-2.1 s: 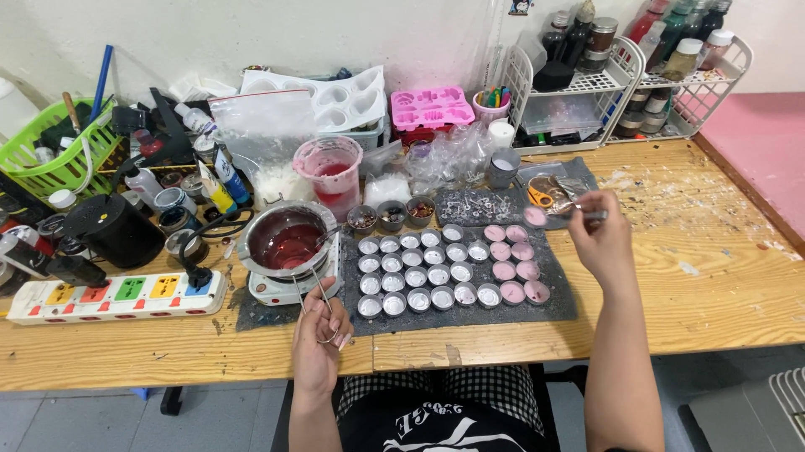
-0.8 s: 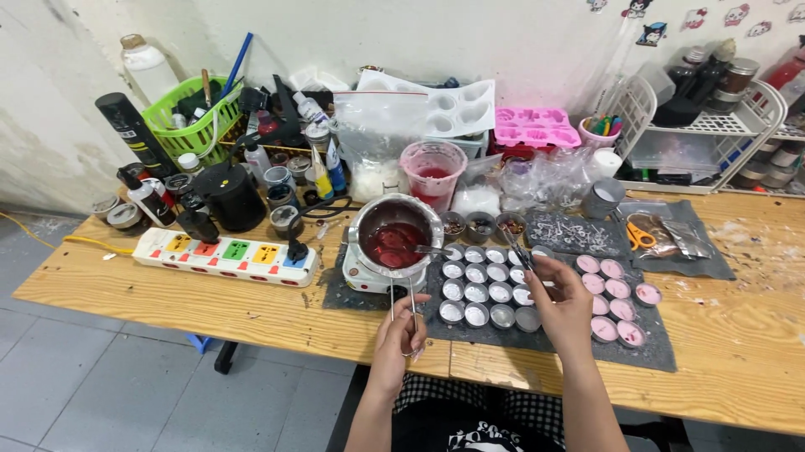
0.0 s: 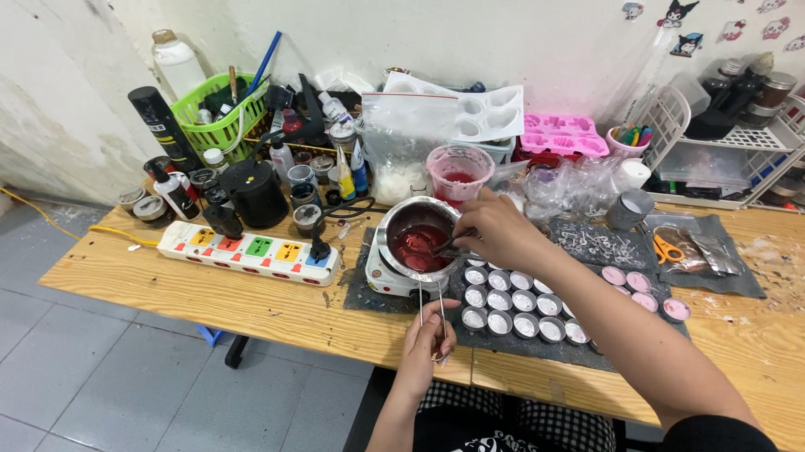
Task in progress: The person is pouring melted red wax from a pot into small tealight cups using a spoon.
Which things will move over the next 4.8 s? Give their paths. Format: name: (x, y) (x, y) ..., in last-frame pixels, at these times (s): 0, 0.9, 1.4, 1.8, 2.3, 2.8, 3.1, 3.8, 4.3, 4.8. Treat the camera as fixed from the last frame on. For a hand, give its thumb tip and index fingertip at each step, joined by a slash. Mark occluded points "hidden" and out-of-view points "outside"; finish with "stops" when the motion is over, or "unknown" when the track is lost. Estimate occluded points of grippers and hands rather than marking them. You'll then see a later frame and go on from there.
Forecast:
metal tweezers: (449, 244) (449, 237) (450, 218) (465, 225) (552, 287) (663, 302) (697, 305) (665, 308) (655, 309) (674, 337)
left hand: (434, 314)/(457, 307) (435, 316)/(458, 310) (436, 315)/(458, 308) (436, 315)/(458, 308) (433, 306)/(460, 304) (428, 304)/(453, 296) stops
right hand: (461, 246)/(458, 237) (458, 235)/(461, 229) (462, 222)/(462, 216) (476, 229)/(478, 219) (549, 294)/(555, 286) (647, 296)/(647, 295) (690, 300)/(707, 290) (659, 306)/(665, 304) (635, 307)/(638, 297) (676, 348)/(675, 330)

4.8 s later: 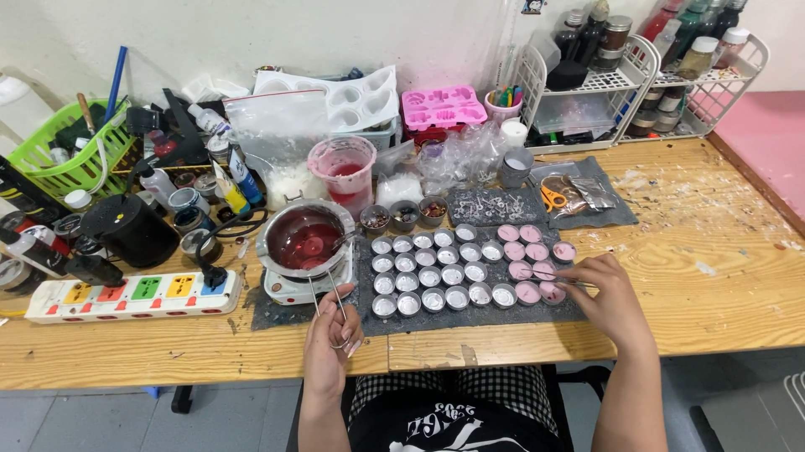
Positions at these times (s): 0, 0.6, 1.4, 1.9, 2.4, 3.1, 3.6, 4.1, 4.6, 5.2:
metal melting pot with wire handle: (306, 239) (304, 240) (303, 240) (303, 239) (303, 240) (304, 240) (311, 240) (321, 242) stops
metal tweezers: (558, 279) (562, 275) (582, 256) (599, 256) (579, 271) (560, 257) (459, 267) (478, 289) hidden hidden
metal spoon: (343, 239) (343, 239) (343, 239) (343, 239) (343, 239) (343, 239) (343, 239) (339, 227) (327, 242) (342, 248)
left hand: (329, 303)/(352, 287) (332, 304)/(355, 288) (332, 303)/(355, 289) (332, 302)/(356, 288) (334, 303)/(356, 289) (335, 304)/(357, 288) (338, 311)/(365, 299) (343, 315)/(370, 307) stops
right hand: (562, 288)/(558, 272) (560, 276)/(563, 270) (572, 259)/(575, 251) (599, 264)/(599, 258) (588, 276)/(585, 270) (552, 263)/(551, 250) (456, 271)/(463, 252) (354, 228)/(345, 218) (355, 254)/(342, 244) (370, 223)/(367, 226)

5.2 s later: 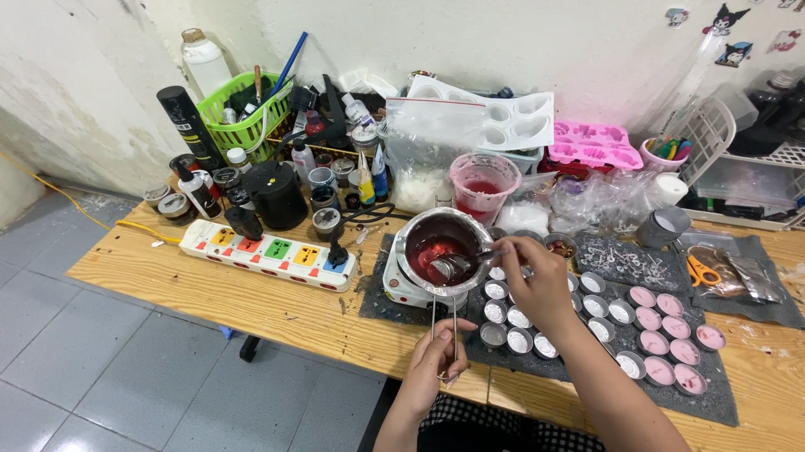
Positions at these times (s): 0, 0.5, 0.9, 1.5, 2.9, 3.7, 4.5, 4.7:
metal tweezers: hidden hidden hidden hidden hidden (583, 335) (448, 247) (440, 244)
metal spoon: (465, 261) (463, 249) (462, 250) (454, 255) (478, 247) (480, 266) stops
aluminium tealight cup: (441, 266) (441, 266) (441, 266) (441, 266) (441, 266) (441, 266) (429, 258) (427, 257)
left hand: (444, 327)/(473, 329) (444, 327)/(474, 329) (444, 325)/(473, 329) (446, 324)/(474, 326) (449, 324)/(478, 320) (452, 322)/(475, 309) (455, 332)/(479, 321) (456, 333)/(480, 323)
right hand: (503, 245)/(496, 247) (514, 248)/(504, 248) (484, 279)/(480, 265) (470, 277)/(463, 263) (490, 258)/(488, 236) (573, 341)/(586, 330) (466, 243)/(469, 236) (466, 242)/(464, 240)

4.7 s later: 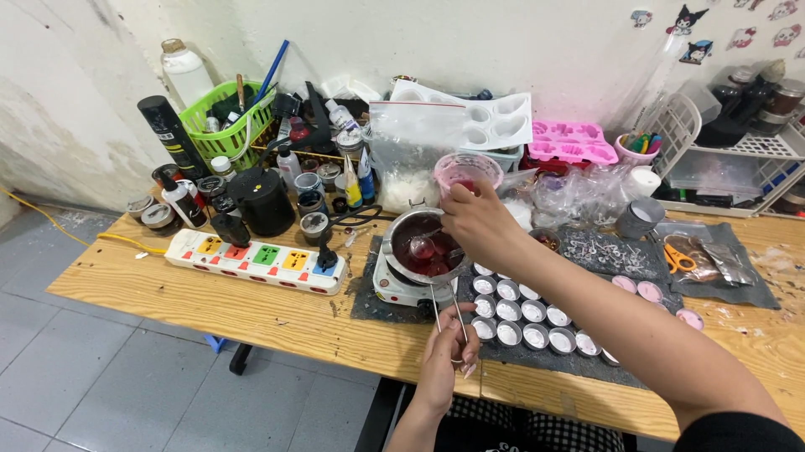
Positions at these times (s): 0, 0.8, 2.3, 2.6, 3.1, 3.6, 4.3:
metal tweezers: (434, 234) (492, 258) (495, 271) (496, 271) (496, 271) (498, 252) (596, 216)
aluminium tealight cup: (421, 249) (459, 256) (460, 255) (460, 255) (460, 254) (463, 241) (563, 219)
right hand: (458, 233)/(456, 231) (507, 270)/(510, 263) (501, 283)/(504, 277) (500, 284)/(504, 279) (503, 280)/(507, 275) (510, 263)/(513, 256) (611, 224)/(617, 222)

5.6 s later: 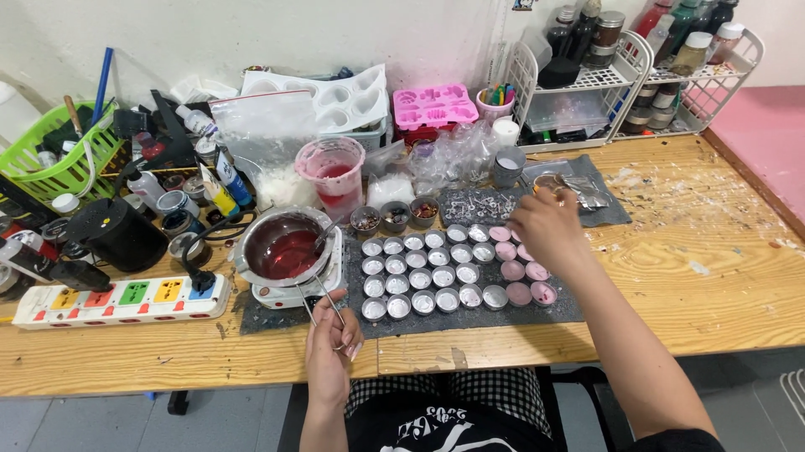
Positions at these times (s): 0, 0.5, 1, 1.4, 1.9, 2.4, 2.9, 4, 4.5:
metal tweezers: (506, 226) (594, 216) (593, 232) (569, 237) (568, 241) (572, 242) (573, 243) (550, 252) (539, 256)
pink wax tealight: (555, 256) (555, 256) (559, 249) (526, 257) (519, 260) (517, 255) (515, 256) (499, 267) (493, 271)
right hand: (511, 227)/(514, 223) (575, 214)/(579, 211) (594, 224)/(602, 218) (561, 231)/(565, 222) (565, 234)/(570, 231) (567, 236)/(569, 233) (572, 236)/(573, 238) (553, 248)/(549, 251) (536, 251)/(535, 249)

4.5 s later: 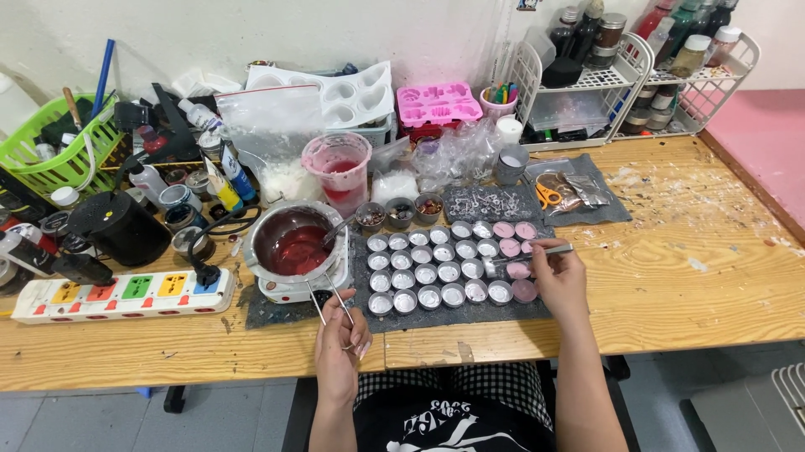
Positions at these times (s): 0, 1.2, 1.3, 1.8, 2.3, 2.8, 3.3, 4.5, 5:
metal melting pot with wire handle: (297, 244) (306, 244) (306, 246) (305, 246) (306, 244) (305, 244) (311, 246) stops
metal tweezers: (538, 254) (340, 237) (315, 244) (346, 209) (431, 267) (425, 270) hidden hidden hidden
metal spoon: (336, 231) (336, 231) (336, 231) (336, 231) (336, 231) (336, 231) (316, 233) (318, 241) (318, 253)
pink wax tealight: (493, 269) (263, 264) (250, 265) (227, 270) stops
left hand: (335, 310)/(357, 295) (342, 321)/(364, 309) (341, 324)/(363, 311) (337, 322)/(361, 311) (337, 315)/(363, 304) (336, 317)/(363, 305) (336, 322)/(364, 312) stops
right hand: (536, 249)/(535, 246) (325, 244)/(315, 230) (304, 250)/(297, 237) (349, 207)/(351, 198) (430, 272)/(437, 267) (409, 269)/(418, 252) (340, 221)/(334, 216) (354, 251)/(345, 243) (352, 261)/(342, 256)

